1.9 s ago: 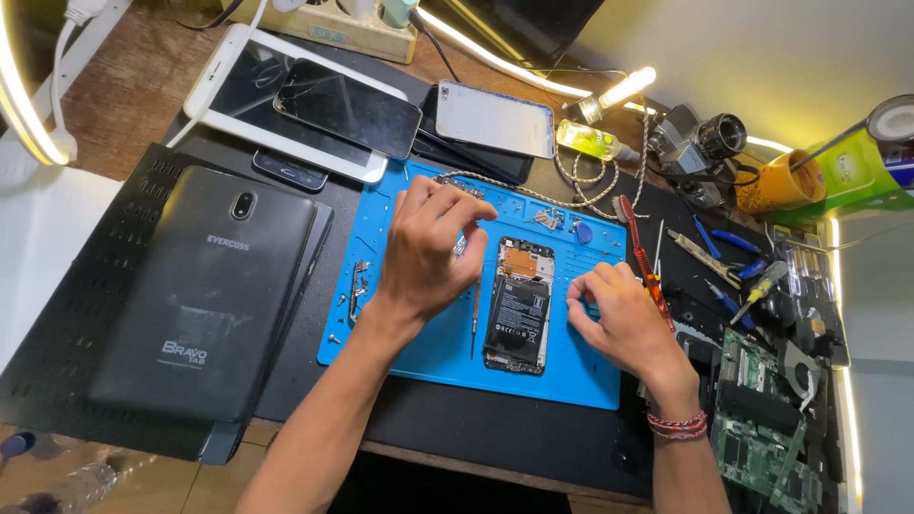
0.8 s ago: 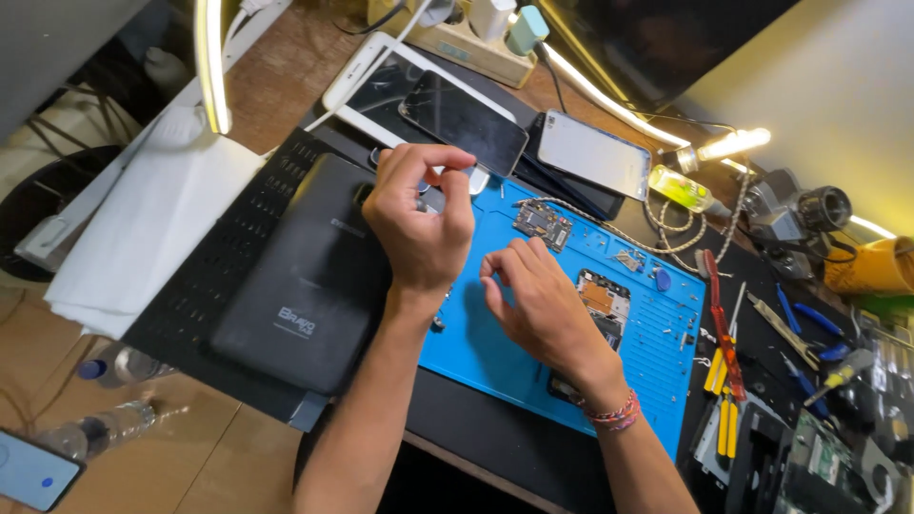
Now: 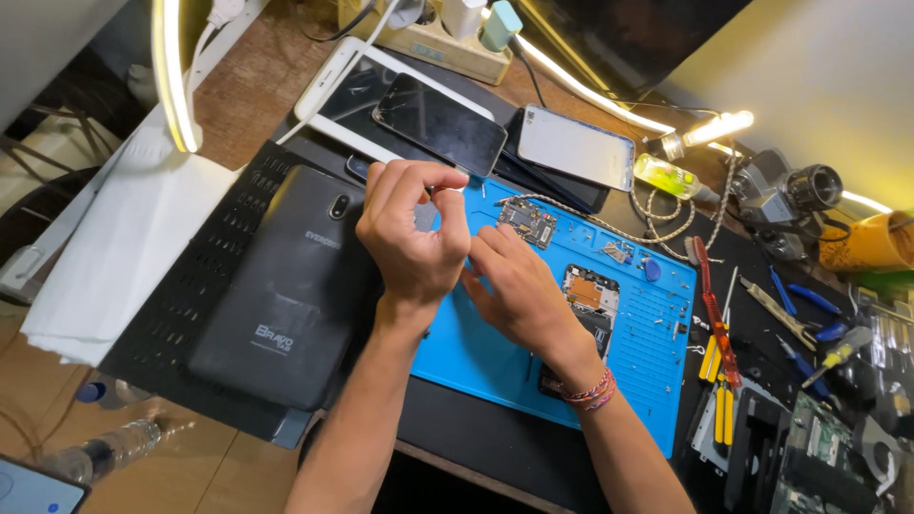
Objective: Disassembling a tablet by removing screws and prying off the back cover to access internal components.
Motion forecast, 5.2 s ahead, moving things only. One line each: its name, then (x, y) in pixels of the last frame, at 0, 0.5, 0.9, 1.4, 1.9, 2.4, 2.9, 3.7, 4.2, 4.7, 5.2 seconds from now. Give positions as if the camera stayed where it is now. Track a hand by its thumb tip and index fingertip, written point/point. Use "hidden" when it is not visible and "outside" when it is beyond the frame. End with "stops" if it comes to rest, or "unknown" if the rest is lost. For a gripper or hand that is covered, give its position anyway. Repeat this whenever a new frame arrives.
left hand: (435, 184)/(465, 186) (564, 278)/(582, 289) (567, 286)/(592, 299) (570, 288)/(593, 302) (571, 285)/(595, 301) (568, 282)/(590, 296) (571, 280)/(593, 295) (573, 283)/(592, 296) (571, 281)/(590, 295) stops
right hand: (466, 273)/(477, 276) (672, 325)/(667, 314) (673, 341)/(666, 325) (665, 339)/(662, 324) (646, 331)/(641, 331) (641, 335)/(644, 341) (639, 337)/(641, 338) (636, 338)/(644, 342) (626, 301)/(619, 299) (691, 329)/(681, 318) (683, 339)/(668, 320)

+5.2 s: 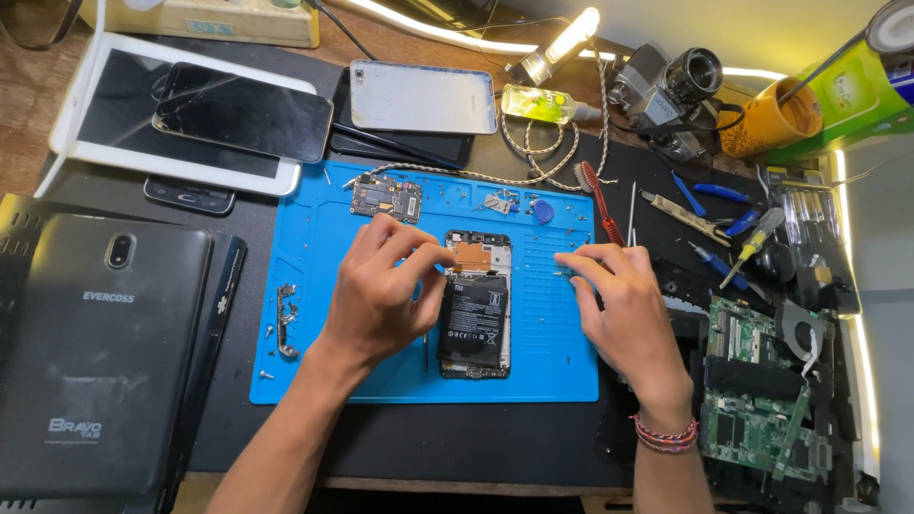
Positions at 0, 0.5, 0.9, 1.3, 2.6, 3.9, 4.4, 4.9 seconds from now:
right hand: (577, 278)/(559, 261) (574, 325)/(550, 317) (577, 345)/(566, 334) (572, 369)/(578, 366) (599, 338)/(590, 334) (589, 300)/(587, 296) (581, 296)/(586, 305) (498, 266)/(502, 273)

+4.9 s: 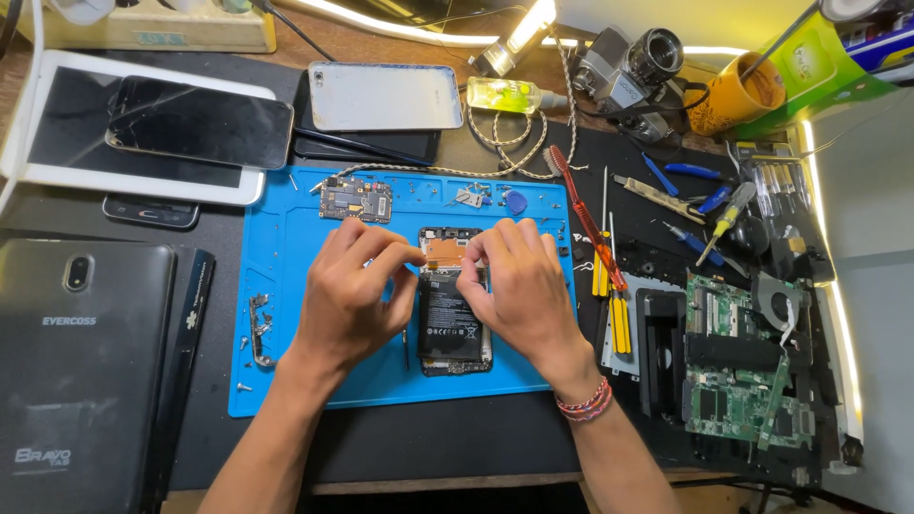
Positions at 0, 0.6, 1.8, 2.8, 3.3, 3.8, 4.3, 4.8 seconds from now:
slim metal precision screwdriver: (406, 343) (406, 343) (406, 343) (406, 343) (406, 343) (388, 294) (414, 270) (456, 261)
red toothbrush: (586, 217) (586, 217) (569, 192) (562, 193) (569, 224) stops
left hand: (396, 257)/(420, 262) (395, 257)/(423, 262) (395, 255)/(423, 260) (364, 241)/(395, 245) (327, 230)/(363, 232) (310, 239)/(355, 237) (331, 244)/(371, 244) (371, 268)/(383, 268)
right hand: (471, 259)/(475, 266) (584, 247)/(570, 237) (572, 249)/(552, 231) (506, 247)/(502, 246) (457, 283)/(448, 273) (390, 303)/(411, 309) (419, 288)/(423, 292) (465, 252)/(460, 252)

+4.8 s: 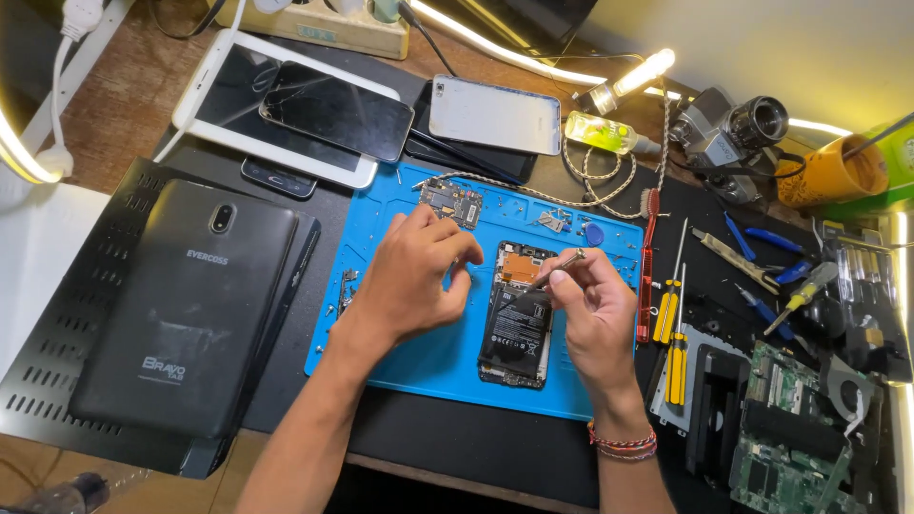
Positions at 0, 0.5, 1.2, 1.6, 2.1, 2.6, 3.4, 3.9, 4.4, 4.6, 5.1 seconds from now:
slim metal precision screwdriver: (550, 277) (543, 280) (535, 282) (538, 274) (541, 273) (542, 275) (551, 277) (617, 258) (631, 256) (624, 261) (587, 264)
left hand: (461, 267)/(472, 270) (474, 298)/(462, 258) (458, 265)/(458, 256) (458, 265)/(469, 259) (431, 279)/(470, 264) (437, 300)/(475, 283) (456, 284)/(466, 292) (461, 284)/(468, 292) (508, 265)/(512, 265) (461, 277)/(469, 269) (462, 290)/(467, 293)
right hand: (555, 270)/(548, 270) (552, 272)/(546, 268) (533, 282)/(535, 278) (542, 277)/(542, 271) (544, 278)/(542, 273) (541, 278)/(542, 271) (552, 277)/(555, 272) (615, 257)/(616, 252) (631, 256)/(631, 250) (618, 259)/(618, 253) (588, 263)/(589, 257)

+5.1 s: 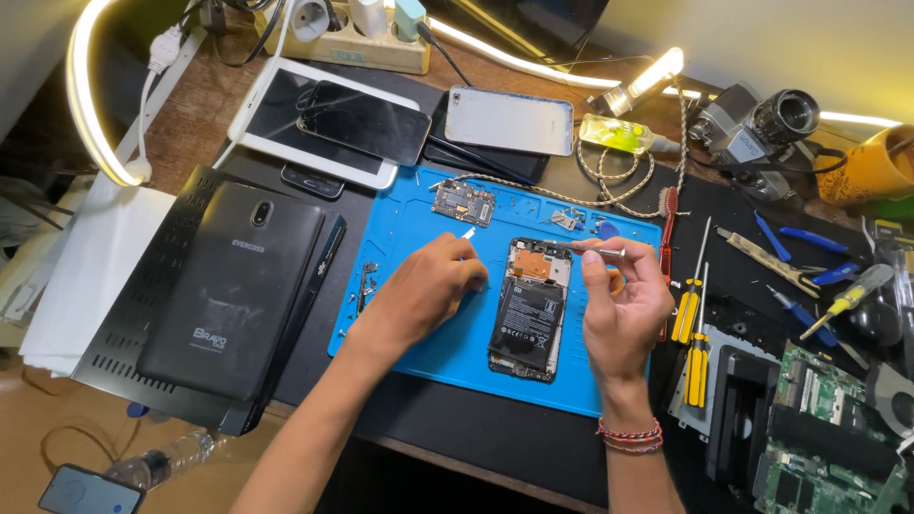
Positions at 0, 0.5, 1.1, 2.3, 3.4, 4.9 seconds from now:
slim metal precision screwdriver: (583, 250) (585, 250) (607, 243) (586, 250) (597, 247) (603, 244)
left hand: (475, 283)/(480, 285) (465, 267)/(464, 283) (523, 253)/(516, 254) (473, 274)/(473, 289) (474, 287)/(481, 277) (532, 261)/(524, 262)
right hand: (588, 251)/(591, 246) (591, 249)/(593, 245) (615, 244)/(617, 240) (593, 250)/(594, 246) (605, 248)/(608, 244) (613, 246)/(611, 243)

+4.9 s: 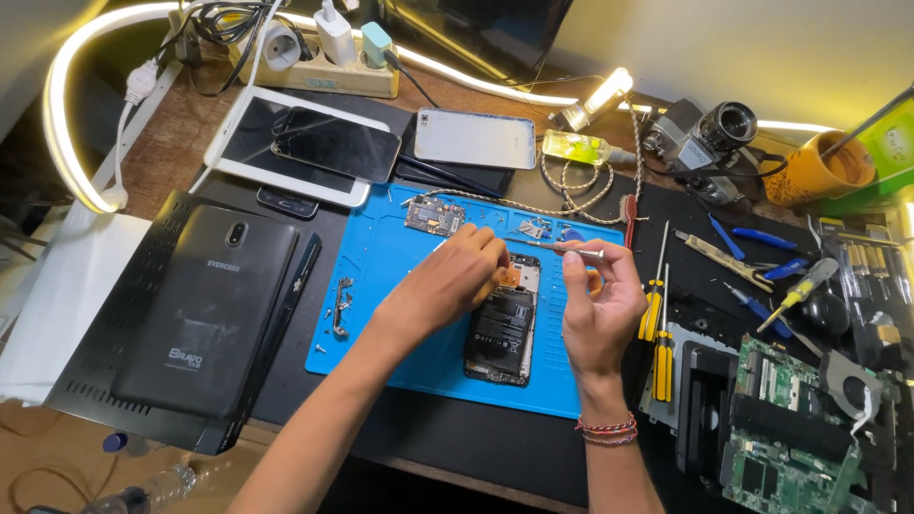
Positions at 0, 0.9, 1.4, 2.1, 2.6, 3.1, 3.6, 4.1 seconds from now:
slim metal precision screwdriver: (563, 248) (547, 252) (557, 251) (576, 249) (554, 247) (601, 254) (570, 262) (566, 250)
left hand: (502, 268)/(495, 270) (446, 288)/(444, 290) (459, 276)/(448, 273) (499, 253)/(487, 258) (434, 257)/(427, 251) (497, 262)/(501, 265) (414, 233)/(443, 206) (429, 219)/(431, 213)
right hand: (571, 249)/(571, 247) (553, 253)/(556, 249) (563, 252)/(565, 248) (584, 250)/(584, 247) (568, 248)/(566, 250) (609, 257)/(606, 259) (585, 265)/(588, 267) (573, 253)/(576, 249)

